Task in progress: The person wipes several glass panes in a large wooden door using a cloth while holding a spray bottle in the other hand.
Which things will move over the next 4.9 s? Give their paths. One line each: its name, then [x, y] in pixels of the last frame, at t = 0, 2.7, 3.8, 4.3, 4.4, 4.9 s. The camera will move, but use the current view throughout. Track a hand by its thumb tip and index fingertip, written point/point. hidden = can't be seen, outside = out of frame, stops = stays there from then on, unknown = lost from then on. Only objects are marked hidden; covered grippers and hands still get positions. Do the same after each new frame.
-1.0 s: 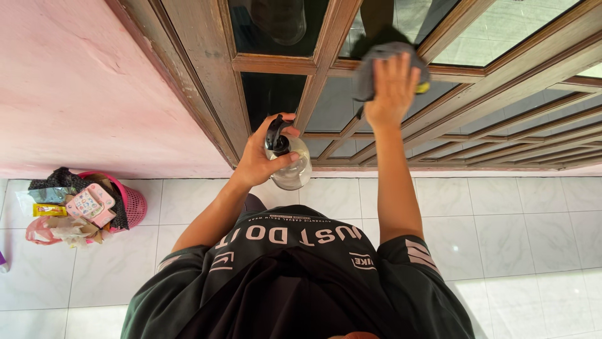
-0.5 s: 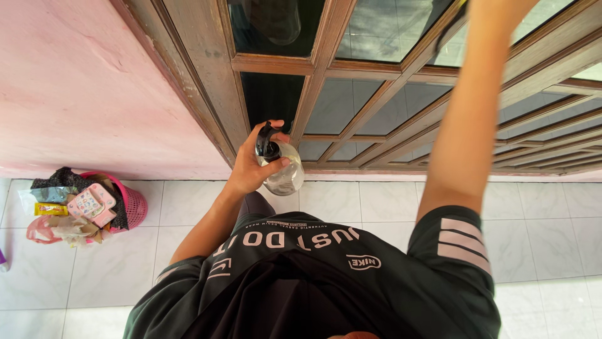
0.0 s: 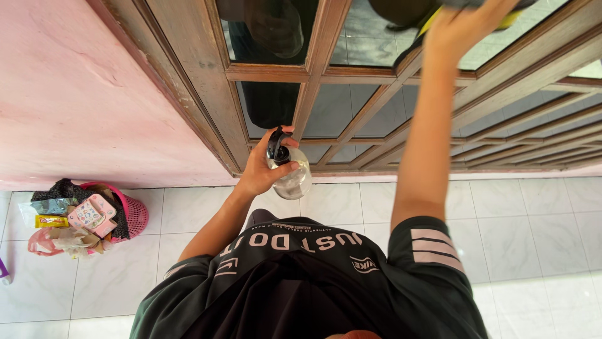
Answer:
gray and yellow cloth: [475, 8] [431, 32] [453, 58] [464, 65] [466, 67] [475, 73]
right hand: [448, 8]/outside [413, 41]/[445, 17] [460, 60]/[494, 30] unknown

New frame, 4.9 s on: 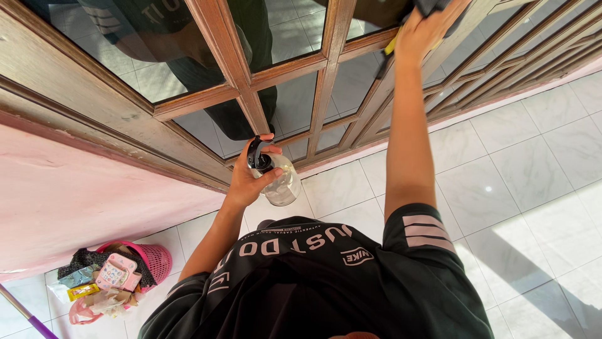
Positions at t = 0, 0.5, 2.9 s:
clear spray bottle with black trigger: [275, 175] [274, 178] [247, 177]
gray and yellow cloth: [428, 11] [346, 63] outside
left hand: [282, 172]/[271, 137] [281, 175]/[269, 140] [251, 168]/[228, 139]
right hand: [424, 3]/outside [337, 75]/[370, 49] outside

